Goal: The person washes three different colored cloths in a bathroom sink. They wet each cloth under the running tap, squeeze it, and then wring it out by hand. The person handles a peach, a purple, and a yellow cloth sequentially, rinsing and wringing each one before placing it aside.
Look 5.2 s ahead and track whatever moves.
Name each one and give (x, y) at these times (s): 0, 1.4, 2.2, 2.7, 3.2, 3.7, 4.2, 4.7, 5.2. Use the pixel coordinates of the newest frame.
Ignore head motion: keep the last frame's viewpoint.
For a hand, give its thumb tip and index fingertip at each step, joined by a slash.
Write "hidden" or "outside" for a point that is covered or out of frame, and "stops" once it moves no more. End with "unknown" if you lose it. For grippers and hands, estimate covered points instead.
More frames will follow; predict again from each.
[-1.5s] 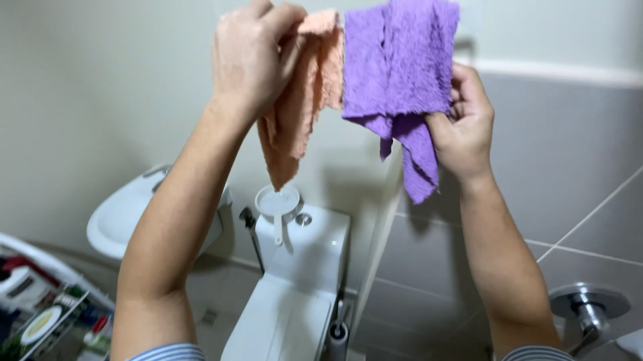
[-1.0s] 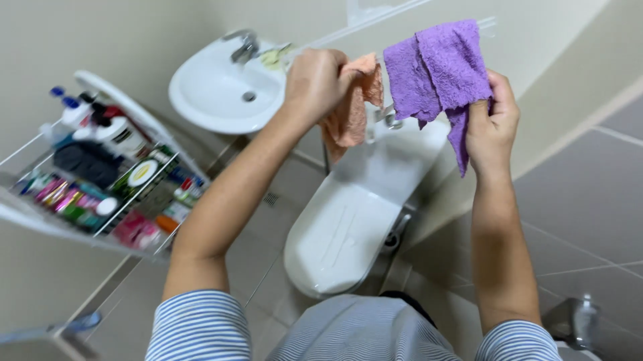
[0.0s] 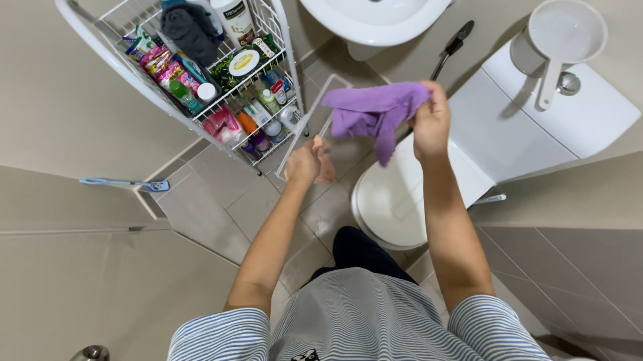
peach cloth: (323, 165) (340, 116) (382, 93) (372, 45) (392, 16) (412, 66) stops
purple cloth: (377, 112) (353, 68) stops
white plastic hanger: (312, 122) (327, 43) (369, 25) (361, 18) (308, 33) (410, 87) (466, 189) (464, 243) (477, 259)
left hand: (317, 149)/(314, 143) (339, 99)/(335, 102) (361, 95)/(365, 89) (332, 76)/(334, 64) (307, 83)/(302, 71) (375, 128)/(378, 114) (423, 201)/(428, 191) (405, 234)/(404, 226) (408, 231)/(408, 226)
right hand: (418, 95)/(414, 87) (339, 126)/(336, 118) (392, 79)/(399, 70) (402, 12)/(403, 9) (401, 34)/(400, 15) (410, 141)/(405, 136) (436, 217)/(432, 210) (443, 260)/(441, 255) (463, 263)/(451, 252)

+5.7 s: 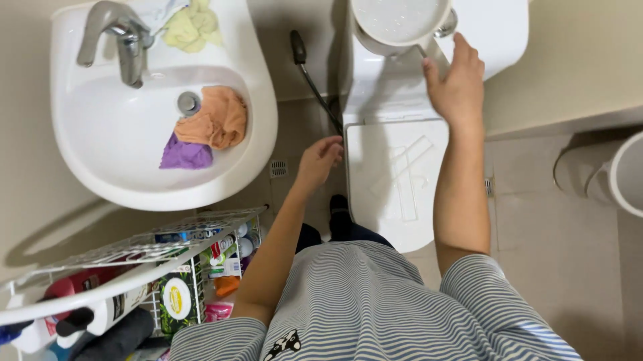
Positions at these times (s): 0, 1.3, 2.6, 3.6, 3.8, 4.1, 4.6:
peach cloth: (215, 118) (215, 118) (215, 118) (263, 113) (270, 109) (275, 112) (279, 114)
white plastic water dipper: (400, 18) (160, 127) (168, 115) (463, 13) outside outside outside
left hand: (339, 148)/(343, 141) (235, 104)/(235, 99) (253, 107)/(252, 101) (274, 118)/(264, 102) (273, 114)/(264, 109) (273, 119)/(271, 120) (273, 108)/(268, 101)
right hand: (427, 60)/(451, 39) (304, 110)/(311, 116) (307, 97)/(320, 103) (480, 45)/(466, 62) (491, 31)/(476, 50) (502, 19)/(488, 37) (490, 27)/outside

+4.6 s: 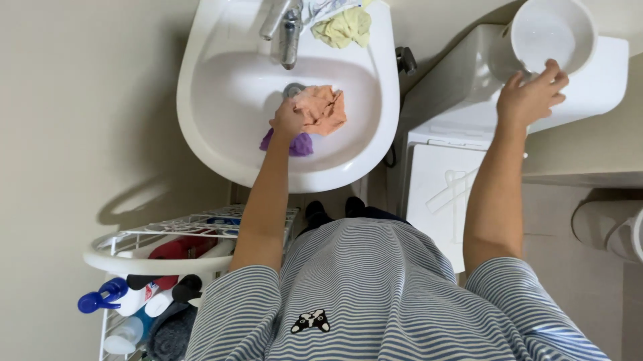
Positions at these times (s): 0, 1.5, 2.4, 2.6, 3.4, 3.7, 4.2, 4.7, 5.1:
peach cloth: (320, 109) (328, 98) (325, 79) (324, 76) (316, 78) (326, 75) (333, 91) (338, 96) (334, 101)
purple cloth: (293, 143) hidden hidden (322, 36) (310, 41) (304, 43) (321, 67) (306, 87) (300, 119)
white plastic water dipper: (551, 38) (537, 32) stops
left hand: (299, 109)/(295, 102) (323, 61)/(319, 68) (316, 34)/(315, 35) (313, 33)/(318, 40) (313, 43)/(322, 54) (324, 42)/(314, 41) (325, 40)/(320, 52) (307, 57)/(300, 69) (340, 85)/(340, 76)
right hand: (513, 79)/(542, 61) (336, 61)/(328, 67) (326, 35)/(316, 38) (325, 35)/(321, 44) (325, 42)/(325, 53) (331, 37)/(335, 47) (337, 70)/(338, 65) (362, 59)/(337, 71) (351, 68)/(330, 83)

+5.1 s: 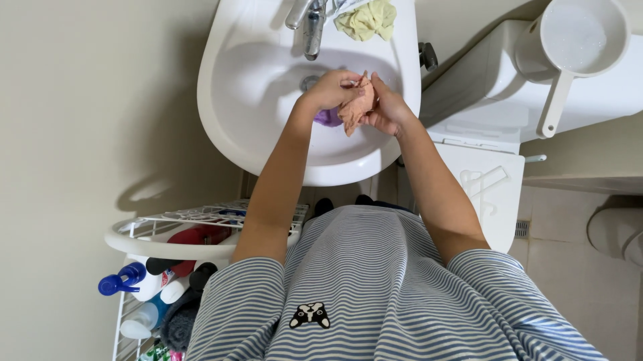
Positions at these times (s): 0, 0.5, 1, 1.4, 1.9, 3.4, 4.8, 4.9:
peach cloth: (357, 103) (354, 100) (357, 101) (357, 92) (401, 69) (352, 97) hidden hidden
purple cloth: (328, 116) (328, 116) (328, 116) (328, 116) (319, 129) (296, 126) stops
left hand: (360, 88)/(360, 79) (351, 82)/(347, 85) (362, 86)/(353, 73) (359, 73)/(344, 69) (313, 130)/(307, 119) (333, 50)/(347, 69) (365, 39)/(361, 62) (363, 41)/(359, 63)
right hand: (374, 72)/(352, 85) (363, 95)/(367, 89) (366, 81)/(361, 92) (361, 100)/(363, 89) (430, 41)/(413, 51) (360, 59)/(352, 79) (333, 106)/(336, 91) (333, 107)/(338, 93)

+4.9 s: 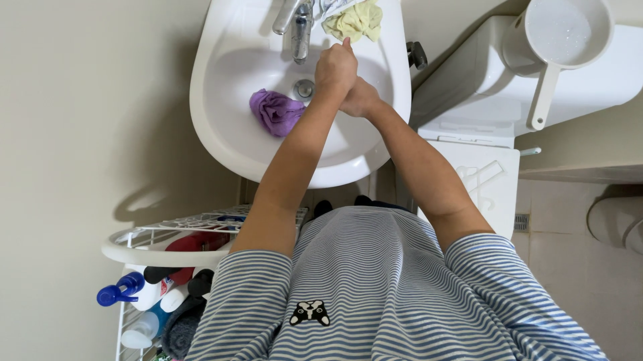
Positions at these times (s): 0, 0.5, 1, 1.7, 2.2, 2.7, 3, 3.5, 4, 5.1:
peach cloth: hidden (337, 93) (344, 94) (301, 109) (303, 123) (309, 133) (309, 132) (312, 130) (313, 132) (322, 147)
chrome faucet lever: (285, 15) (285, 15) (285, 15) (285, 15) (284, 32) (283, 34) (278, 26) (265, 18) (284, 27) (284, 27)
left hand: (347, 38)/(345, 60) (340, 64)/(335, 76) (329, 96)/(328, 99) (284, 90)/(286, 101) (294, 121)/(287, 106) (300, 115)/(298, 114) (300, 104)/(303, 103) (306, 109)/(304, 103) (304, 103)/(311, 102) (304, 123)/(309, 124)
right hand: (321, 105)/(326, 91) (339, 105)/(343, 89) (357, 92)/(350, 89) (335, 87)/(329, 74) (309, 73)/(291, 58) (311, 76)/(293, 51) (292, 77)/(279, 51) (287, 52)/(282, 34) (328, 121)/(331, 112) (338, 138)/(341, 136)

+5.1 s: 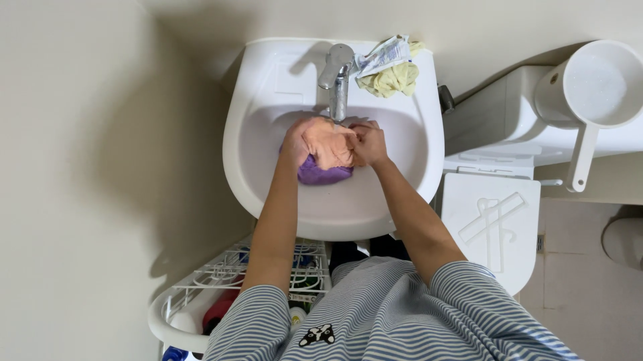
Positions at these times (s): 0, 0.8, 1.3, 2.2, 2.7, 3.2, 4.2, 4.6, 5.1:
peach cloth: (330, 143) (329, 166) (337, 165) (334, 152) (340, 175) (348, 168) (346, 172) (344, 157) (343, 140)
left hand: (311, 118)/(316, 119) (331, 132)/(339, 141) (336, 139)/(335, 135) (320, 123)/(338, 131) (347, 143)/(348, 155) (363, 144)/(359, 148) (357, 131)/(358, 146) (344, 145)/(339, 136) (335, 122)/(346, 123)
right hand: (347, 135)/(349, 132) (332, 128)/(335, 139) (343, 111)/(335, 84) (355, 138)/(356, 143) (345, 137)/(356, 152) (362, 153)/(357, 140) (359, 128)/(366, 147) (353, 150)/(353, 147) (367, 153)/(366, 131)

